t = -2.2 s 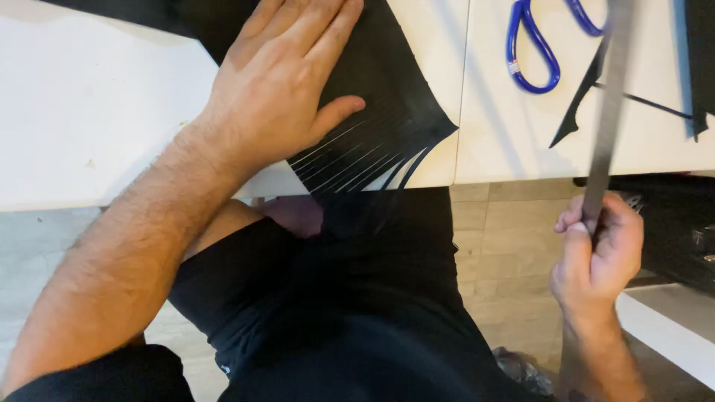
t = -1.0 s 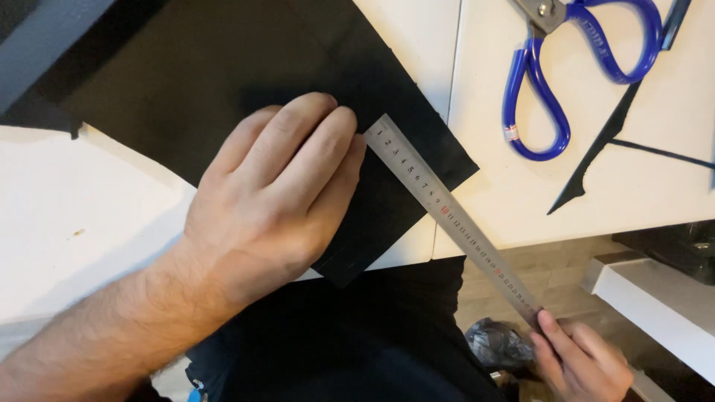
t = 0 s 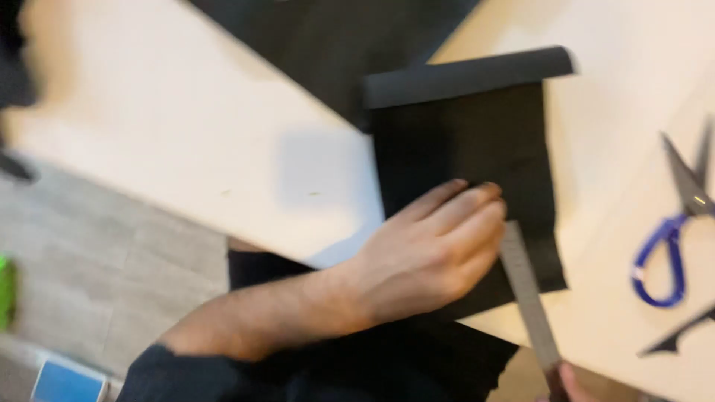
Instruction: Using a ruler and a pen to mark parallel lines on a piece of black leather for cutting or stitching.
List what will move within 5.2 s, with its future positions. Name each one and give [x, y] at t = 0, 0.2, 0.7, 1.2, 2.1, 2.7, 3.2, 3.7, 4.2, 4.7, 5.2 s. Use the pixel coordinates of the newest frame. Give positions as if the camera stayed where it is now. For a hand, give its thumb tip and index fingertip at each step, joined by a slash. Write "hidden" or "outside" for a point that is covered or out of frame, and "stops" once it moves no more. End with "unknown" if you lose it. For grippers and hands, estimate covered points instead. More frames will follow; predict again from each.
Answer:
steel ruler: [534, 313] [515, 318] [513, 296] [504, 300] [499, 313] [505, 328] [504, 328] [481, 324] stops
fringed black leather piece: [464, 162] [468, 144] [466, 146] [457, 142] [454, 138] [460, 142] [469, 148] [471, 152] [472, 153] [467, 152] [463, 152]
left hand: [493, 239]/[495, 230] [509, 220]/[501, 217] [497, 216]/[489, 211] [494, 221]/[491, 212] [490, 213]/[491, 211] [497, 219]/[489, 216] [497, 223]/[496, 217] [495, 221]/[498, 221] [495, 223]/[497, 221] [489, 226]/[493, 225] [493, 233]/[496, 227]
right hand: outside/[560, 373] [542, 391]/[556, 363] [540, 375]/[557, 352] [525, 380]/[541, 356] [515, 388]/[533, 367] [516, 399]/[534, 383] outside/[531, 385] outside/[506, 381] outside/[502, 382] stops

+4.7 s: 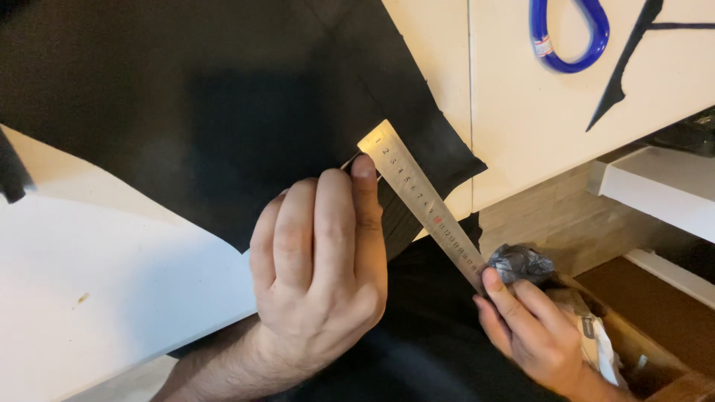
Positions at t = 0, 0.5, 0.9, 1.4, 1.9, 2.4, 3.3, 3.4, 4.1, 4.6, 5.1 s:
steel ruler: [445, 226] [445, 227] [445, 228] [446, 229] [462, 214] [464, 207] [467, 209] stops
fringed black leather piece: [240, 89] [235, 94] [238, 95] [242, 92] [239, 115] [223, 115] [224, 115] [225, 114] [224, 107] [221, 105] [226, 109]
left hand: [358, 174]/[361, 169] [367, 181]/[367, 170] [367, 173]/[364, 174] [367, 172]/[367, 167] [418, 229]/[371, 161] [419, 234]/[372, 167] stops
right hand: [482, 301]/[492, 273] [483, 301]/[492, 273] [482, 302]/[492, 274] [485, 301]/[494, 273] [520, 277]/[524, 250] [523, 273]/[529, 243] [529, 271]/[532, 243] [530, 270]/[533, 243] [535, 274]/[535, 243] [534, 273]/[535, 241] [539, 265]/[539, 238]

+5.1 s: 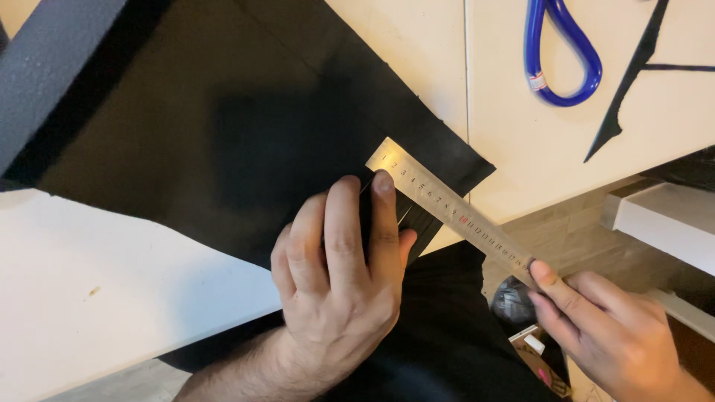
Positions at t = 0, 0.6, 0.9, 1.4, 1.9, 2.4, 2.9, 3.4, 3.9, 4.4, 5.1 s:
steel ruler: [474, 226] [473, 226] [472, 227] [473, 226] [474, 224] [475, 223] [474, 225] [472, 225] [472, 219] [455, 206] [448, 202]
left hand: [418, 240]/[380, 180] [418, 240]/[380, 178] [421, 240]/[380, 180] [419, 240]/[380, 179] [416, 245]/[379, 179] [416, 244]/[377, 179] [419, 243]/[376, 177] [423, 243]/[380, 176] [475, 311]/[473, 243] [531, 254]/[519, 257] [517, 253]/[506, 265]
right hand: [542, 290]/[542, 262] [538, 290]/[538, 261] [536, 290]/[537, 261] [536, 288]/[536, 260] [534, 289]/[535, 260] [535, 289]/[535, 260] [534, 289]/[535, 260] [534, 291]/[534, 260] [536, 292]/[536, 261] [535, 288]/[541, 279] [524, 299]/[539, 267]

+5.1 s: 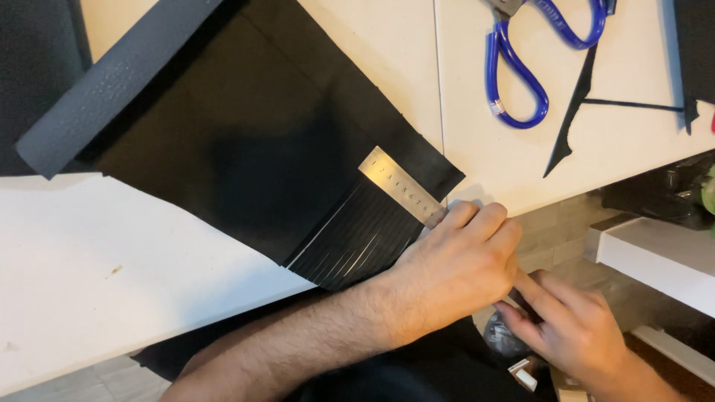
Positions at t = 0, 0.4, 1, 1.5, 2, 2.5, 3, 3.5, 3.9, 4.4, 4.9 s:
steel ruler: [433, 214] [427, 212] [434, 209] [436, 212] [435, 214] [436, 214] [436, 215] [437, 215] [437, 215] [450, 236] [496, 228]
black marking pencil: hidden outside outside [471, 82] [460, 52] [456, 55] [453, 57] [451, 51] [451, 65] [616, 277] [575, 302]
left hand: [493, 255]/[483, 266] [495, 261]/[488, 264] [492, 252]/[486, 264] [503, 255]/[491, 262] [500, 253]/[492, 262] [502, 253]/[493, 260] [501, 254]/[492, 261] [501, 253]/[491, 259] [503, 258]/[492, 261] [520, 293]/[516, 279] [444, 394]/[462, 349]
right hand: [503, 304]/[514, 273] [652, 92]/[671, 83] outside [432, 124]/[408, 108] [422, 81]/[421, 93] [406, 86]/[411, 99] [404, 87]/[409, 98] [400, 83]/[406, 93] [402, 89]/[407, 101] [599, 292]/[573, 272] [536, 307]/[551, 281]

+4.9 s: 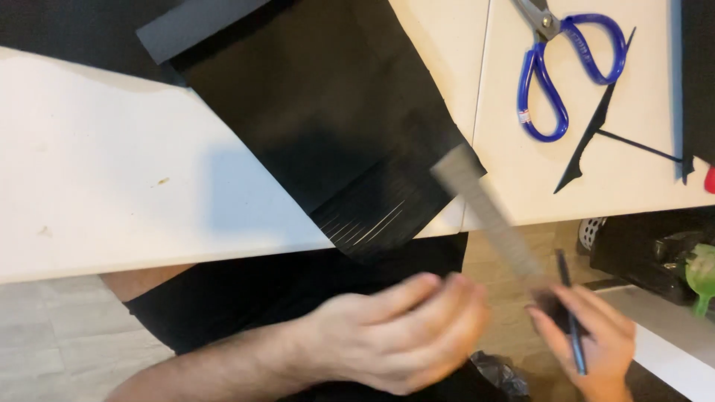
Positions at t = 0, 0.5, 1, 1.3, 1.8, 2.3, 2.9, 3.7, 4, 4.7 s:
steel ruler: [503, 237] [523, 213] [476, 195] [479, 196] [479, 199] [482, 202] [487, 201] [481, 201] [485, 201] [490, 201]
fringed black leather piece: [324, 106] [352, 73] [359, 72] [352, 75] [343, 86] stops
black marking pencil: [571, 313] [597, 292] [586, 236] [586, 234] [586, 239] [589, 245] [589, 248] [587, 242] [592, 243] [598, 243]
left hand: [458, 332]/[477, 300] [413, 274]/[355, 159] [409, 244]/[357, 147] [402, 239]/[354, 145] [397, 236]/[355, 145] [396, 238]/[357, 147] [410, 259]/[385, 157] [397, 248]/[363, 175] [393, 245]/[362, 175] [401, 245]/[378, 160]
right hand: [531, 316]/[548, 294] [555, 286]/[577, 258] [547, 244]/[559, 216] [546, 242]/[559, 214] [544, 247]/[559, 219] [545, 250]/[561, 223] [547, 252]/[564, 224] [543, 247]/[560, 222] [549, 247]/[564, 221] [555, 247]/[567, 220]

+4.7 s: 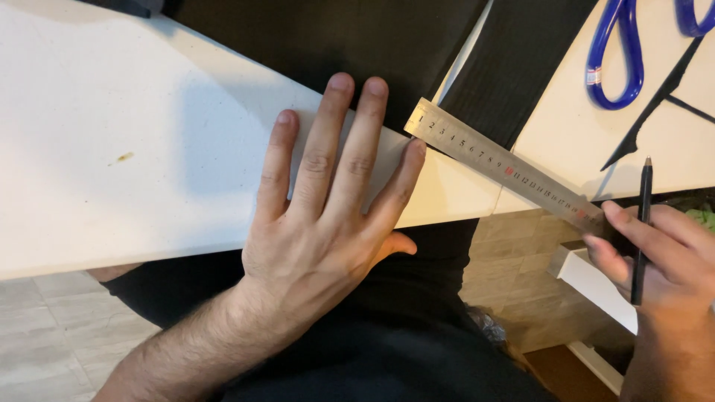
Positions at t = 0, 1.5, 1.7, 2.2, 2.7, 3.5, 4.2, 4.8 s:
steel ruler: [517, 176] [513, 175] [512, 175] [517, 174] [518, 176] [468, 146] stops
left hand: [445, 255]/[416, 138] [429, 255]/[408, 143] [430, 256]/[408, 140] [430, 253]/[406, 141] [430, 252]/[408, 140] [534, 211]/[539, 168] [553, 189]/[548, 202] [552, 187]/[550, 203]
right hand: [589, 232]/[608, 203] [585, 228]/[601, 198] [582, 230]/[600, 200] [593, 228]/[609, 201] [596, 230]/[608, 199] [575, 200]/[584, 179] [588, 228]/[601, 202] [588, 229]/[603, 204]

